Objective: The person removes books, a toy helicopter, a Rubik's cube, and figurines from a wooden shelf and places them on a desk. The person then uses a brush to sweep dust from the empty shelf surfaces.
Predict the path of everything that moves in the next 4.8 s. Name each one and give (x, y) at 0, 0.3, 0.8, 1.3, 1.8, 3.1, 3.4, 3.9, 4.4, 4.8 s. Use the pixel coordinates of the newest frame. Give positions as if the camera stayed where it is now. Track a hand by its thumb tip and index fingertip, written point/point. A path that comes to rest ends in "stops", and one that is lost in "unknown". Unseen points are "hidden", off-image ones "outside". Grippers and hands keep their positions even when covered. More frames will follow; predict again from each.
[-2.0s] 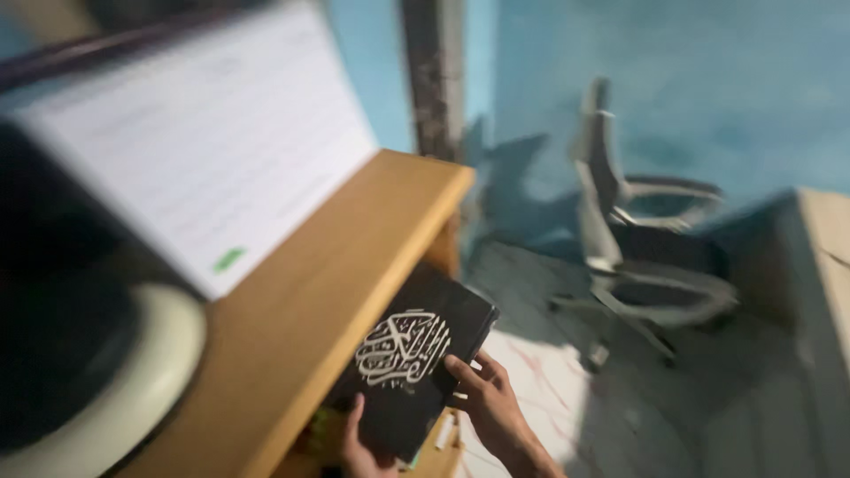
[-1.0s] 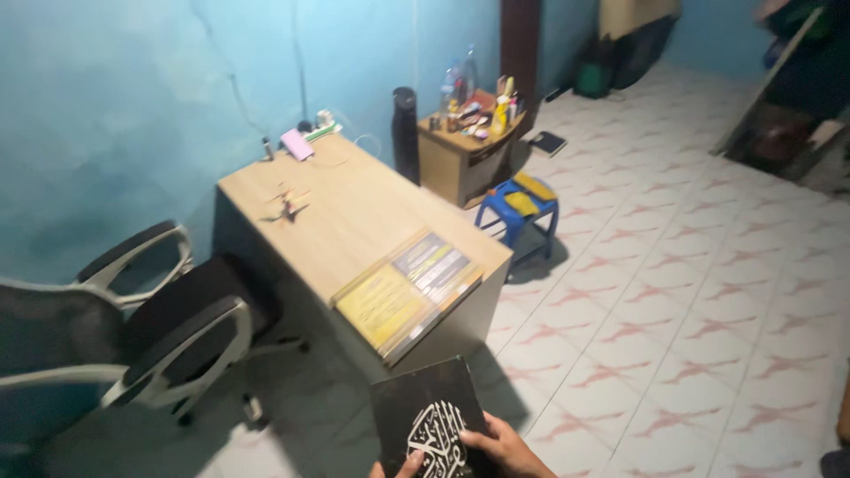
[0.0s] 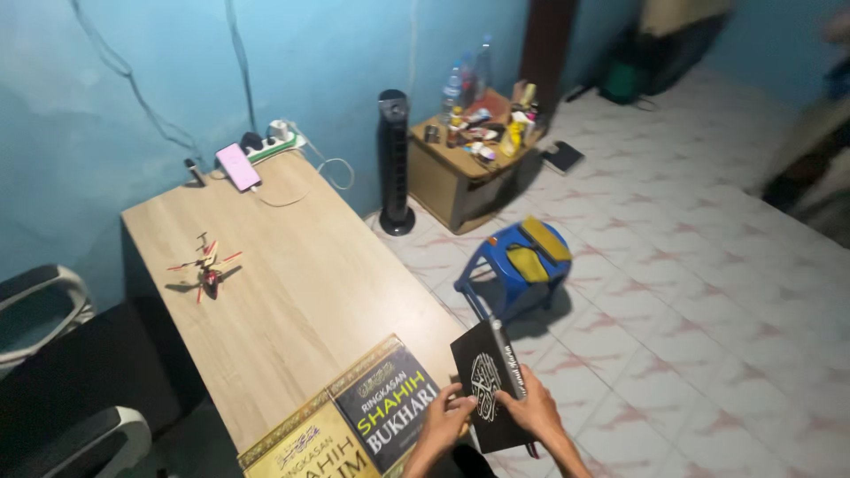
black book with white Arabic calligraphy: (491, 385) (448, 344) (440, 336) (467, 357) (465, 356) (449, 360) stops
left hand: (473, 402)/(458, 387) (469, 346)/(443, 359) (437, 342)/(422, 353) (449, 360)/(434, 365) (457, 381)/(429, 382) outside outside outside unknown
right hand: (498, 397)/(511, 372) (466, 378)/(469, 350) (454, 376)/(451, 345) (482, 359)/(479, 357) (483, 360)/(478, 351) outside outside unknown

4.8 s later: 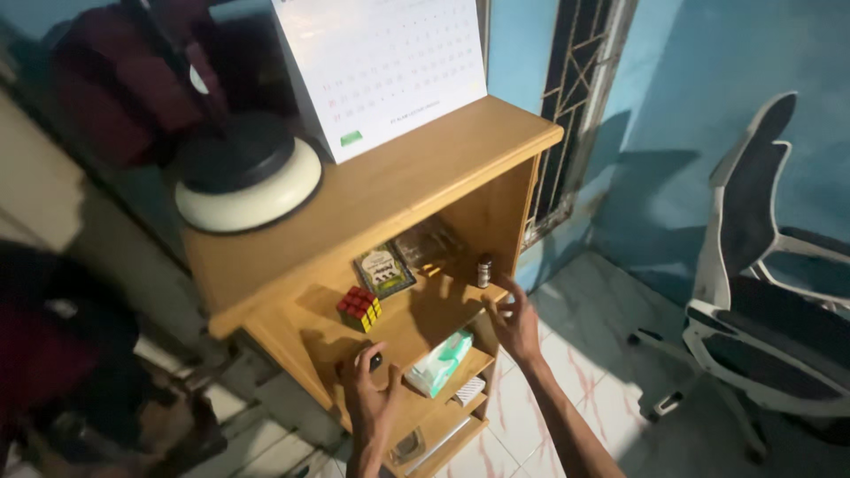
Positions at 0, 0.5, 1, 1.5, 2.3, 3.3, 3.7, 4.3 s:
grey human figurine: (449, 242) hidden hidden hidden (476, 255) (598, 464) outside outside
clear plastic figure stand: (418, 248) hidden hidden hidden (412, 241) (529, 432) (677, 474) outside
left hand: (395, 364)/(381, 344) (387, 308)/(376, 288) (415, 295)/(406, 293) (412, 286)/(400, 286) (420, 260)/(395, 239) (510, 466)/(502, 402) outside/(631, 431) outside
right hand: (486, 301)/(503, 277) (418, 277)/(420, 262) (420, 242)/(421, 229) (433, 233)/(435, 223) (475, 271)/(474, 259) outside outside outside

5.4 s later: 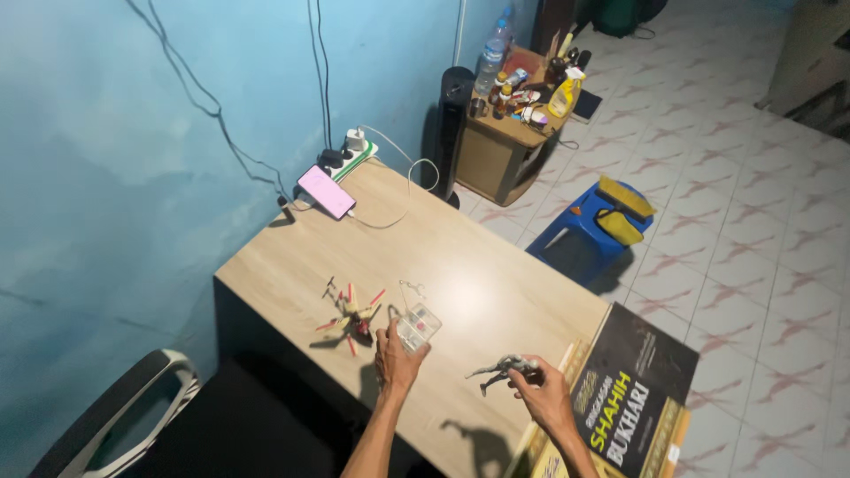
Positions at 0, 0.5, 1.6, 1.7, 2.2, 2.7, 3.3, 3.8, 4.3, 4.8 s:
grey human figurine: (507, 370) (473, 289) (427, 266) (427, 261) (416, 297) (417, 280) stops
clear plastic figure stand: (417, 325) (409, 298) (413, 287) stops
left hand: (428, 348)/(397, 319) (419, 323)/(388, 297) (410, 341)/(393, 317) (407, 344)/(391, 320) (401, 364)/(383, 339) (392, 374)/(372, 354) outside outside outside unknown
right hand: (510, 370)/(512, 360) (474, 295)/(478, 287) (430, 271)/(433, 264) (432, 267)/(437, 265) (424, 295)/(436, 291) (407, 320)/(405, 317) outside outside outside unknown

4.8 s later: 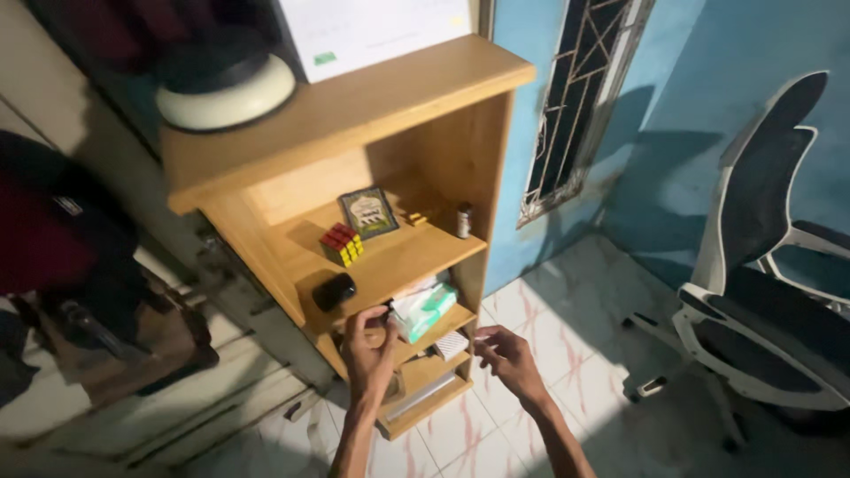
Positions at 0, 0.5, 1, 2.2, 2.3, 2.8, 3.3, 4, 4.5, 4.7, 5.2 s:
Rubik's cube: (343, 244) (343, 244) (376, 255) outside outside outside outside outside outside outside outside
small black rounded case: (335, 291) (346, 293) (358, 296) outside outside outside outside outside outside outside outside
left hand: (395, 323)/(384, 312) (351, 318)/(335, 277) (362, 311)/(353, 278) outside outside outside outside outside outside outside outside
right hand: (480, 345)/(476, 338) (342, 270)/(363, 239) (375, 258)/(394, 236) outside outside outside outside outside outside outside outside

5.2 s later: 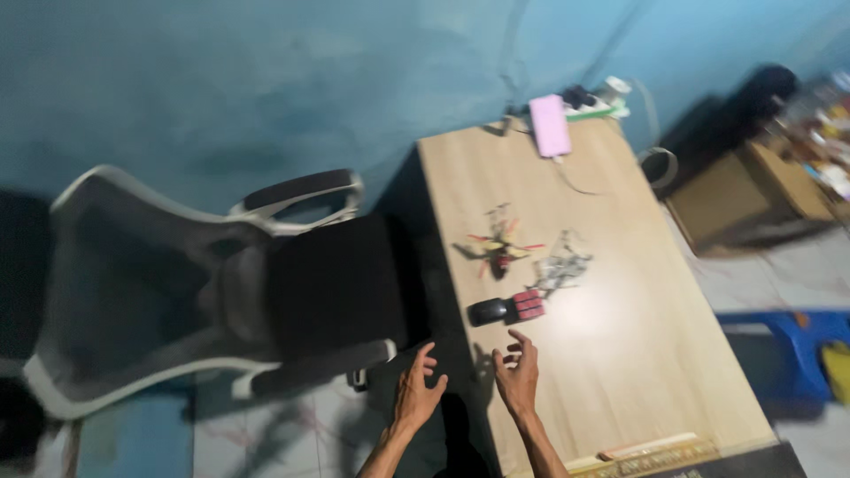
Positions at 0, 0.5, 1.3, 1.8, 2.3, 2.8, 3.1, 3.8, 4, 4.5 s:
left hand: (445, 378)/(431, 342) outside outside outside outside outside outside unknown
right hand: (496, 352)/(511, 331) outside outside outside outside outside outside outside outside outside

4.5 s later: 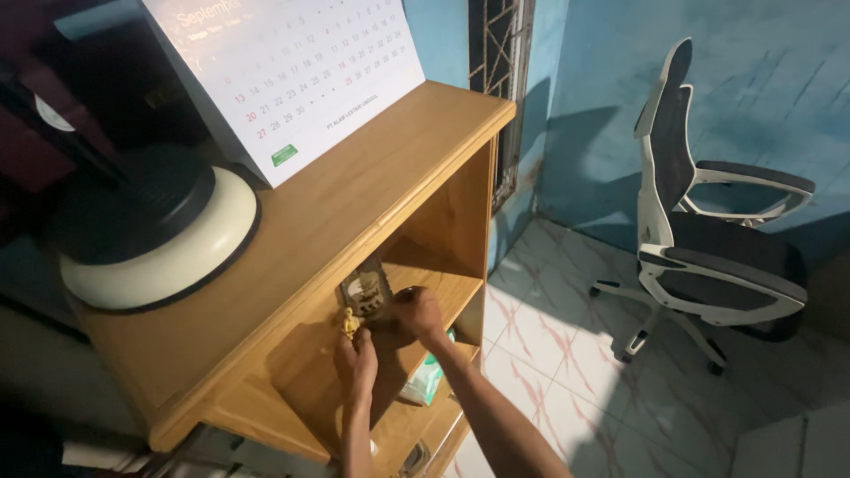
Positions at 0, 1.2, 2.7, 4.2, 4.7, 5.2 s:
small booklet with ornate cover: (368, 292) outside outside outside stops
small yellow figurine: (349, 323) (825, 417) outside outside stops
left hand: (363, 326)/(356, 318) outside/(832, 438) outside outside outside outside
right hand: (388, 302)/(391, 301) outside outside outside outside outside

